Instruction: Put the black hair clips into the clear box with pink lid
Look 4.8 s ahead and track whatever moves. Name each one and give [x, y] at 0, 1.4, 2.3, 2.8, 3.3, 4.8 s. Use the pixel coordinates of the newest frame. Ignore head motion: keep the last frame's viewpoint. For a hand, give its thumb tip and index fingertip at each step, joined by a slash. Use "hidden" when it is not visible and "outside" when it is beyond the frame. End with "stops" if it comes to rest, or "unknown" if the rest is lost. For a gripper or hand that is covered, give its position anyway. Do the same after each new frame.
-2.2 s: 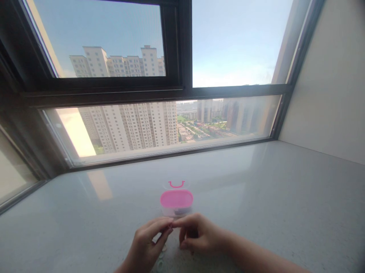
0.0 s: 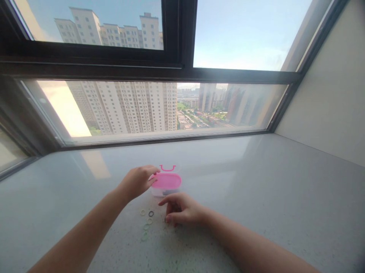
small black hair ring: [166, 220] [164, 221] [163, 221] [165, 218] [168, 214] [169, 206]
left hand: [156, 177]/[161, 175] [146, 207]/[147, 212] [146, 204]/[149, 209] [147, 202]/[151, 205] [148, 200]/[151, 202] [151, 200]/[153, 202]
right hand: [164, 223]/[158, 207] [168, 221]/[164, 221] [168, 221]/[162, 219] [173, 217]/[164, 218] [174, 215]/[166, 214] [172, 209]/[169, 205]

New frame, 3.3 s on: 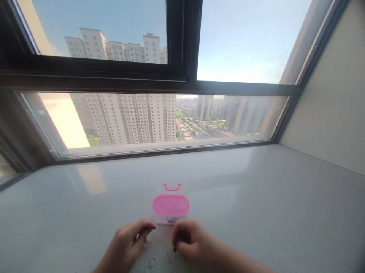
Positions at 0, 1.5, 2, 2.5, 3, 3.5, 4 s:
small black hair ring: [175, 248] [175, 238] [174, 239] [172, 234] [171, 234] [169, 240] [168, 241]
left hand: [150, 229]/[154, 231] [154, 229]/[156, 232] [156, 233]/[157, 231] [157, 234]/[157, 234] [156, 240]/[158, 238] [155, 247]/[154, 248] [152, 249]/[148, 249]
right hand: [182, 249]/[173, 248] [179, 242]/[176, 236] [174, 240]/[175, 236] [173, 235]/[175, 234] [171, 242]/[174, 238] [167, 246]/[170, 241] [168, 245]/[170, 242]

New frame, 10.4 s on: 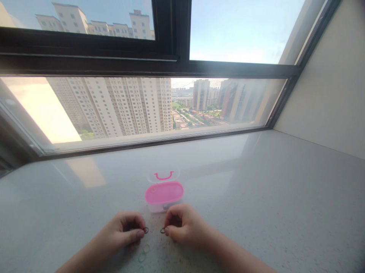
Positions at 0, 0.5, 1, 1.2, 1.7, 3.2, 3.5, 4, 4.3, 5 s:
small black hair ring: [146, 231] [146, 231] [144, 230] [142, 231] [144, 232] [143, 232] [143, 234] [143, 234] [143, 236] [142, 238]
left hand: [147, 234]/[144, 234] [148, 231]/[143, 235] [148, 230]/[144, 235] [146, 230]/[144, 235] [147, 231]/[142, 236] [144, 234]/[139, 236] [143, 235]/[138, 238] [143, 235]/[138, 238] [141, 239]/[136, 241] [141, 241]/[137, 243]

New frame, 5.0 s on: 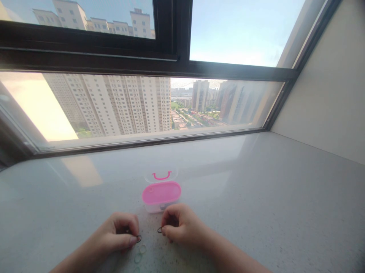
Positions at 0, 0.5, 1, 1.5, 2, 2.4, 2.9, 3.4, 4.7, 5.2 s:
small black hair ring: [139, 238] [138, 239] [139, 237] [143, 232] [143, 231] [143, 231] [143, 231] [143, 231] [141, 232] [142, 229]
left hand: [137, 242]/[133, 243] [138, 241]/[132, 243] [141, 236]/[136, 239] [144, 234]/[138, 237] [143, 235]/[141, 235] [144, 233]/[141, 235] [144, 233]/[141, 235] [144, 233]/[140, 235] [143, 230]/[139, 234] [144, 228]/[138, 233]

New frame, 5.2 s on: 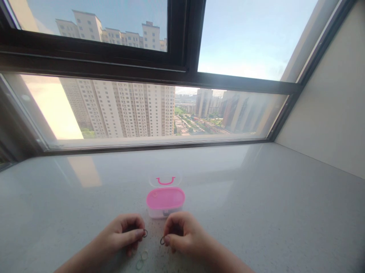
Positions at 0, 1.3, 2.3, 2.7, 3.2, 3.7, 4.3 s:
small black hair ring: [163, 241] [163, 233] [163, 231] [163, 234] [163, 235] [163, 234] [164, 229]
right hand: [168, 242]/[166, 240] [165, 235]/[165, 235] [162, 236]/[165, 234] [163, 235]/[165, 236] [162, 236]/[165, 234] [162, 234]/[165, 233] [162, 234]/[166, 232]

